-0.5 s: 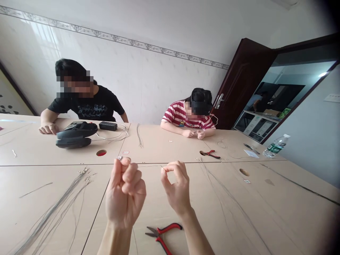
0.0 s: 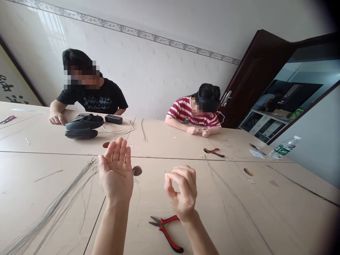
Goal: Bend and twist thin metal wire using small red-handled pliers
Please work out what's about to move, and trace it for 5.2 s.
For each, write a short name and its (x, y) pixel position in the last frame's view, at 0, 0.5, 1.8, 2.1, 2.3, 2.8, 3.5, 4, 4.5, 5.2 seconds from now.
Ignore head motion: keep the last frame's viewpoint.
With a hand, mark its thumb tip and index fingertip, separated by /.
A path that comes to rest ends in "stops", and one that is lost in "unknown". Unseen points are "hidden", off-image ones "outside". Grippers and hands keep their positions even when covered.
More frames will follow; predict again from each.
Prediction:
thin metal wire: (158, 171) (167, 172) (158, 189) (156, 191) (148, 184) (143, 185) (153, 189) (154, 189) (154, 187) (154, 186)
left hand: (98, 155)/(115, 144) (170, 169)/(173, 190) (163, 200)/outside (167, 200)/outside (145, 193)/(157, 239) (111, 162)/(129, 152) (151, 181)/(150, 198) (146, 189)/(148, 199) (148, 187)/(147, 199) (149, 186)/(148, 200)
right hand: (171, 175)/(166, 178) (173, 174)/(168, 178) (165, 177)/(160, 181) (166, 183)/(158, 182) (165, 181)/(161, 183) (157, 189)/(151, 194) (156, 193)/(153, 196) (159, 190)/(153, 193) (159, 190)/(153, 192) (160, 188)/(154, 190)

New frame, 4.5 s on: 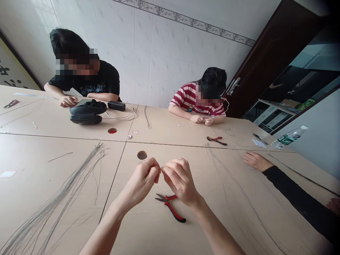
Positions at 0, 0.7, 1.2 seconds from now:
right hand: (166, 170)/(160, 172) (166, 168)/(161, 170) (168, 167)/(163, 162)

